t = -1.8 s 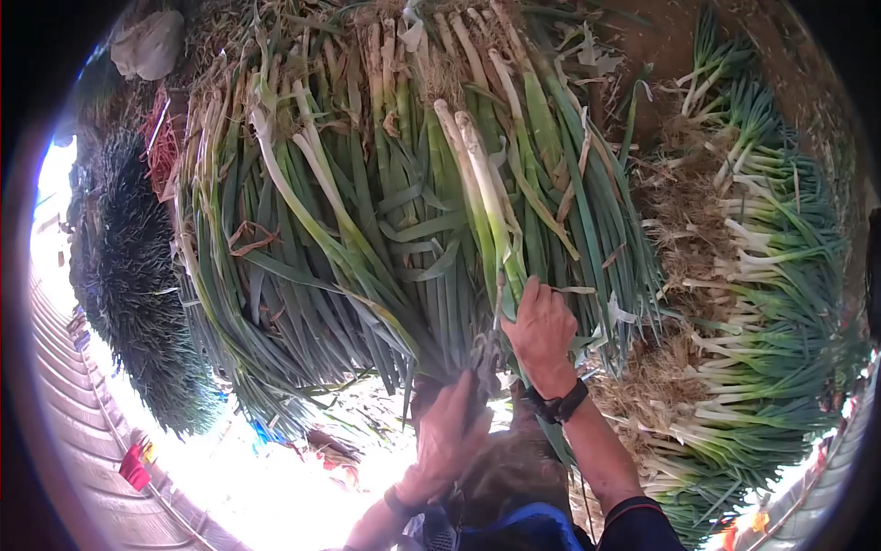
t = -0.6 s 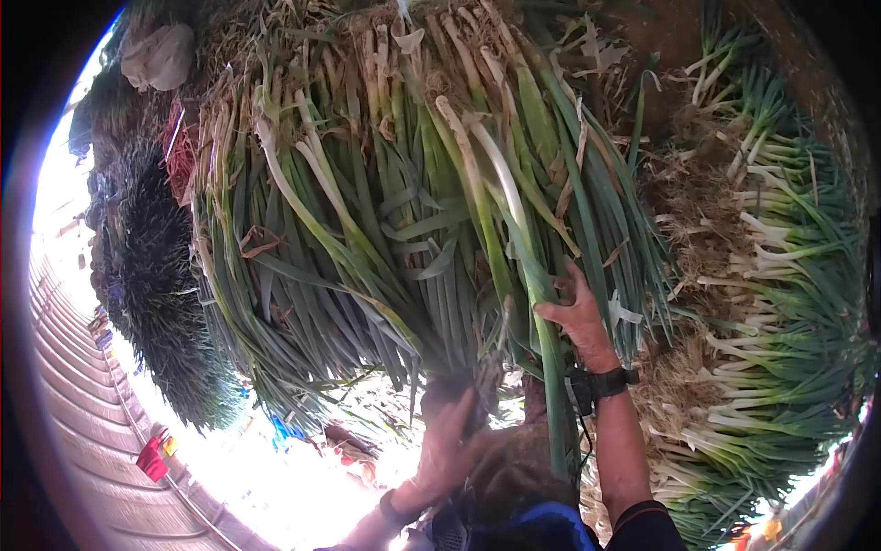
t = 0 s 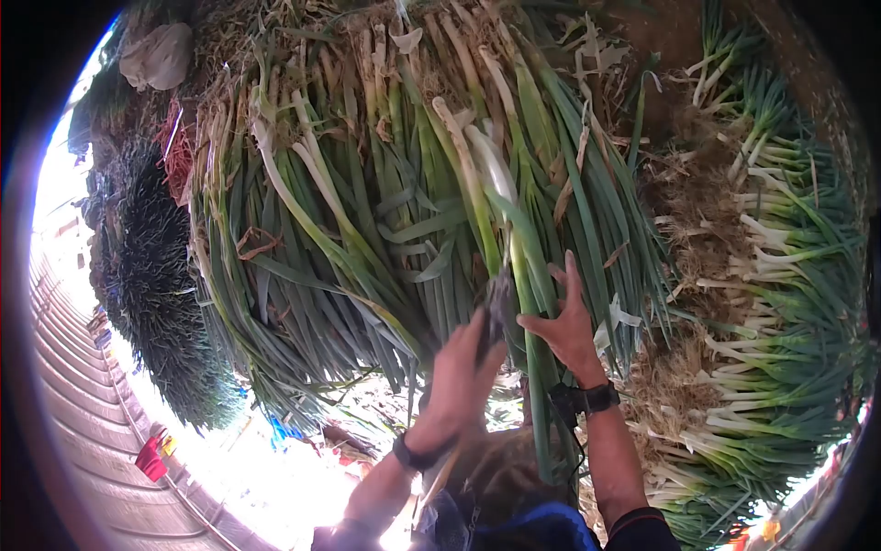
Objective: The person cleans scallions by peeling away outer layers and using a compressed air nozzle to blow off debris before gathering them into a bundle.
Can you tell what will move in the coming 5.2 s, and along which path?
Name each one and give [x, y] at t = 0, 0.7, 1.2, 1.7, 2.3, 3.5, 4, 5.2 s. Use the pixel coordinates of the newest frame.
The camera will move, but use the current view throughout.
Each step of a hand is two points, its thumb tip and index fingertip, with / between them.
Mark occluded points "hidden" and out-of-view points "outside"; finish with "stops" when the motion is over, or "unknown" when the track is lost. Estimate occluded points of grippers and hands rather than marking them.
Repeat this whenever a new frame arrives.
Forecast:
compressed air nozzle: [497, 303] [458, 279] [259, 349] [396, 332] [456, 290] [269, 313] [430, 313] [502, 242]
scallion: [524, 282] [517, 264] [302, 284] [327, 274] [327, 274] [327, 274] hidden hidden
scallion: [489, 241] [489, 241] [489, 241] [493, 240] [489, 270] [320, 252] stops
scallion: hidden hidden hidden hidden hidden [458, 138] [506, 174] [534, 289]
left hand: [499, 349]/[478, 309] [451, 326]/[441, 283] [278, 384]/[264, 358] [404, 388]/[378, 343] [458, 342]/[436, 300] [293, 357]/[261, 315] [429, 374]/[403, 321] [508, 278]/[486, 249]
right hand: [522, 319]/[571, 255] [499, 343]/[506, 315] [307, 317]/[315, 286] [496, 279]/[509, 248] [490, 336]/[502, 285] [358, 236]/[367, 209] [505, 208]/[520, 194] [535, 321]/[547, 308]

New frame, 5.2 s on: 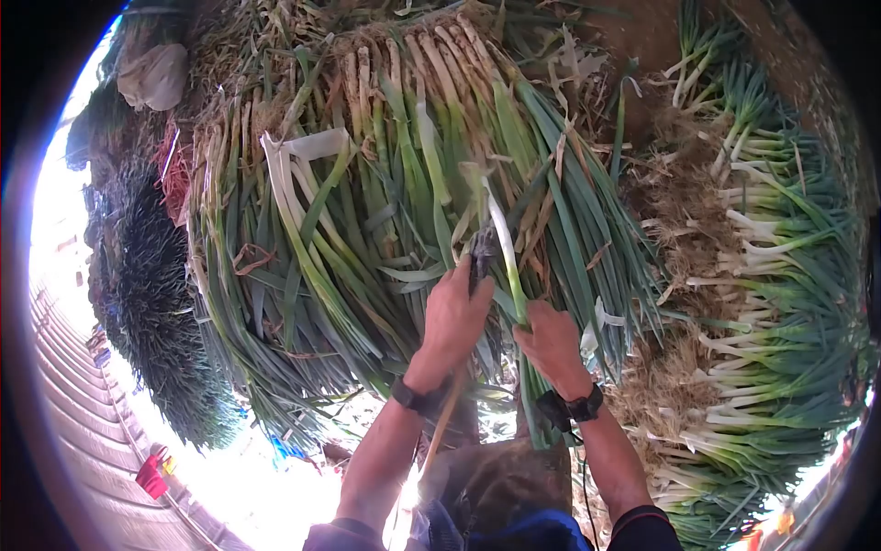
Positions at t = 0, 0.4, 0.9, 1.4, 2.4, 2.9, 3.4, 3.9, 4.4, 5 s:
compressed air nozzle: [480, 248] [334, 373] [280, 349] [304, 329] [392, 354] [409, 275] [381, 245] [243, 327] [329, 311] [374, 319]
scallion: [519, 296] [345, 345] [305, 256] [305, 256] [305, 256] [305, 256] [305, 256] hidden hidden hidden
loose scallion leaves: hidden [411, 240] [462, 216] [464, 160] hidden hidden hidden hidden hidden hidden
scallion: hidden hidden hidden hidden [455, 259] [458, 298] [447, 297] [314, 279] [331, 253] [331, 253]
scallion: hidden hidden hidden hidden hidden hidden hidden [435, 129] [454, 130] [441, 199]
left hand: [487, 282]/[466, 257] [356, 386]/[344, 354] [295, 382]/[276, 353] [318, 370]/[294, 339] [397, 402]/[373, 359] [416, 312]/[393, 280] [383, 279]/[374, 254] [264, 369]/[245, 340] [340, 362]/[315, 323] [379, 372]/[357, 326]
right hand: [519, 325]/[530, 312] [330, 413]/[325, 357] [423, 226]/[470, 180] [390, 88]/[419, 69] [425, 306]/[437, 277] [443, 354]/[453, 318] [431, 351]/[441, 316] [301, 322]/[312, 282] [463, 151]/[476, 140] [450, 221]/[472, 200]

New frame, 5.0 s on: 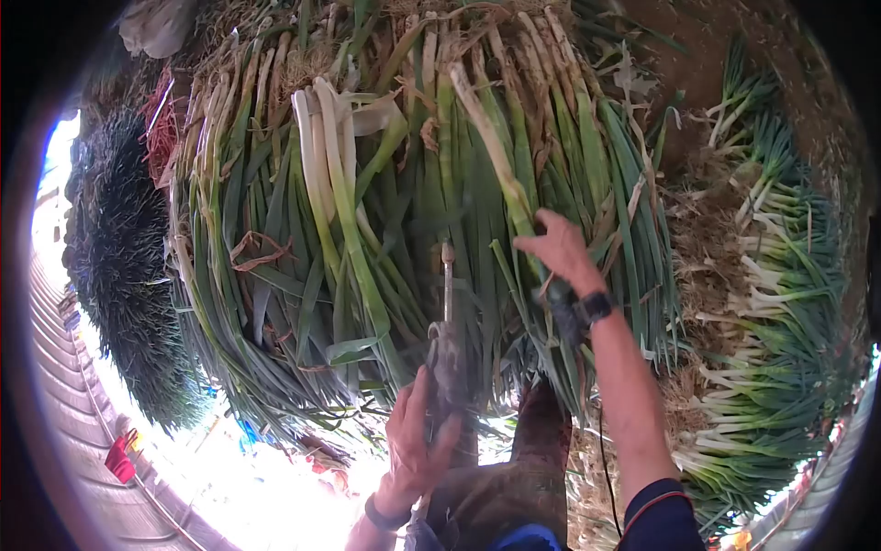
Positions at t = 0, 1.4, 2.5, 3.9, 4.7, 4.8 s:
compressed air nozzle: [443, 358] [550, 435] [521, 378] [441, 354] [493, 356] [510, 358]
scallion: [520, 218] [562, 348] [547, 348] [392, 251] stops
bunch of scallions: hidden hidden hidden [578, 209] [612, 200] [612, 200]
thin scallion: hidden hidden hidden [539, 213] [574, 185] [580, 200]
thick scallion: hidden hidden hidden [499, 221] [524, 197] [524, 197]
left hand: [448, 419]/[422, 367] [553, 480]/[531, 444] [509, 406]/[498, 361] [461, 417]/[419, 367] [498, 412]/[471, 365] [512, 417]/[486, 366]
right hand: [517, 240]/[537, 218] [568, 402]/[581, 365] [575, 429]/[576, 374] [545, 388]/[558, 353] [563, 225]/[583, 213] [569, 238]/[587, 224]

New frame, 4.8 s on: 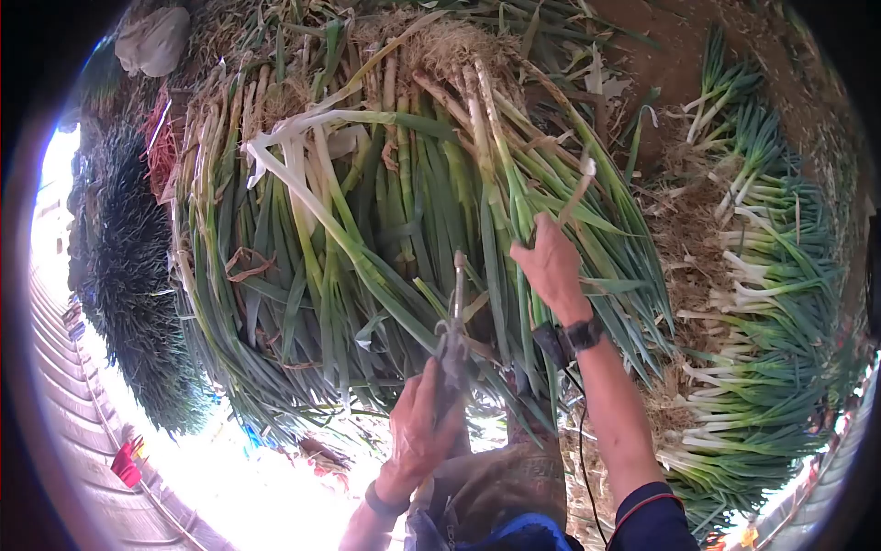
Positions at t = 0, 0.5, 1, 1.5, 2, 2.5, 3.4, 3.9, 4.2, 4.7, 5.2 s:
compressed air nozzle: [452, 353] [466, 389] [513, 432] [528, 342] [456, 350] [214, 479] [433, 427] [451, 418] [483, 420] [510, 410] [498, 253]
thin scallion: [522, 207] [516, 243] [528, 328] [537, 338] [534, 371] [156, 429] [239, 373] stops
thick scallion: [494, 200] [494, 200] [494, 200] [494, 200] hidden hidden [514, 231] [506, 255] [503, 305] [504, 288] [503, 283]
left hand: [455, 406]/[429, 360] [472, 437]/[443, 391] [520, 471]/[496, 433] [529, 378]/[509, 339] [460, 392]/[438, 353] [226, 490]/[216, 477] [437, 472]/[411, 432] [459, 465]/[432, 424] [487, 466]/[463, 427] [509, 455]/[484, 416] [505, 295]/[476, 258]
right hand: [516, 243]/[535, 229] [515, 271]/[529, 248] [521, 371]/[538, 337] [537, 386]/[553, 353] [518, 429]/[518, 392] [177, 478]/[164, 451] [508, 264]/[523, 244] [517, 297]/[520, 262] [516, 369]/[520, 337] [535, 343]/[540, 303] [548, 316]/[559, 269]

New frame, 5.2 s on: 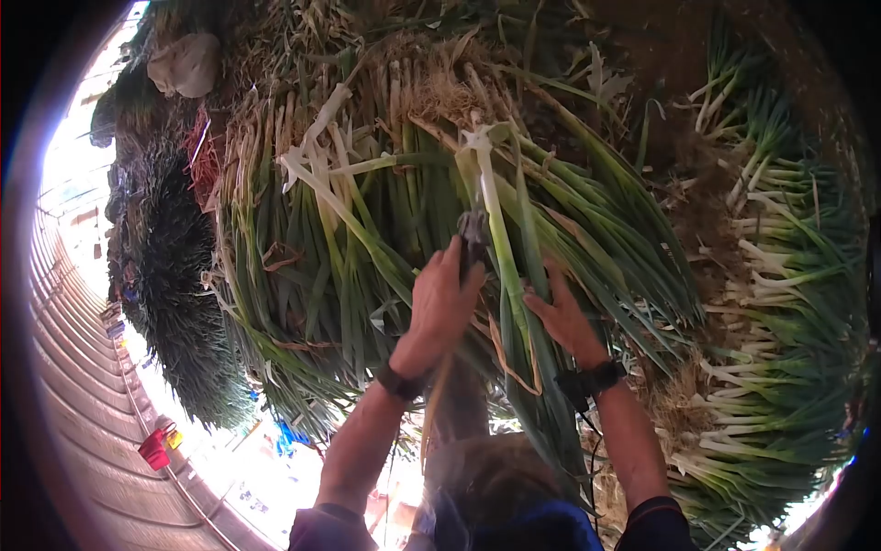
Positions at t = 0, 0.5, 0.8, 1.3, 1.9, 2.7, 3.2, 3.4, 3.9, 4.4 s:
compressed air nozzle: [472, 234] [442, 196] [502, 287] [484, 151] [464, 307] [396, 267] [367, 280] [447, 343] [415, 360] [280, 385]
bunch of scallions: [589, 207] [589, 207] [589, 207] [594, 222] [572, 215] stops
thick scallion: [509, 275] [542, 231] [552, 302] [550, 468] [532, 354] [546, 365] [537, 379] [512, 380] [434, 371] [287, 315]
left hand: [478, 269]/[455, 240] [458, 243]/[452, 219] [495, 320]/[504, 280] [432, 207]/[436, 205] [464, 335]/[442, 296] [412, 297]/[380, 267] [380, 319]/[358, 285] [440, 392]/[423, 350] [412, 392]/[405, 357] [296, 408]/[279, 387]
right hand: [528, 294]/[541, 252] [542, 302]/[532, 267] [572, 406]/[550, 360] [577, 550]/[555, 502] [542, 423]/[543, 372] [588, 513]/[556, 475] [557, 490]/[551, 447] [527, 442]/[527, 402] [469, 450]/[466, 387] [321, 360]/[323, 322]

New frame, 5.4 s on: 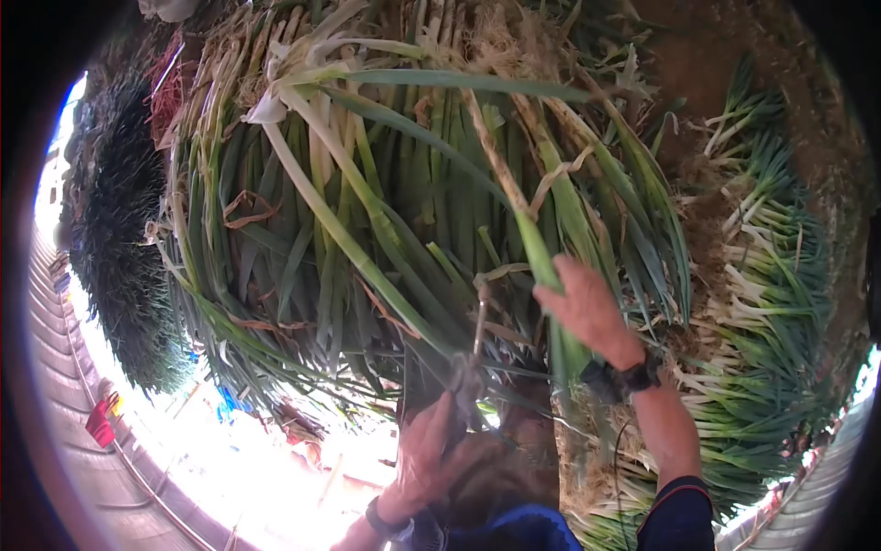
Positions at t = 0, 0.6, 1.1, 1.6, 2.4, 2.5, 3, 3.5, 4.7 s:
compressed air nozzle: [467, 386] [487, 339] [490, 201] [331, 358] [449, 349] [451, 352] [387, 376] [456, 418] [499, 426]
scallion: [538, 255] [514, 299] [531, 296] [365, 329] [399, 233] stops
thick scallion: hidden hidden hidden hidden [593, 183] [588, 204] [467, 265] [477, 302] [533, 300]
left hand: [462, 439]/[443, 393] [486, 391]/[469, 347] [490, 233]/[472, 196] [344, 397]/[335, 362] [459, 394]/[431, 353] [460, 399]/[434, 357] [396, 428]/[369, 384] [465, 462]/[439, 421] [497, 476]/[479, 431]
right hand: [537, 290]/[560, 283] [509, 332]/[518, 307] [531, 321]/[532, 293] [383, 385]/[382, 318] [605, 192]/[603, 179] [604, 213]/[602, 203] [466, 310]/[478, 282] [484, 356]/[491, 312] [539, 340]/[561, 276]

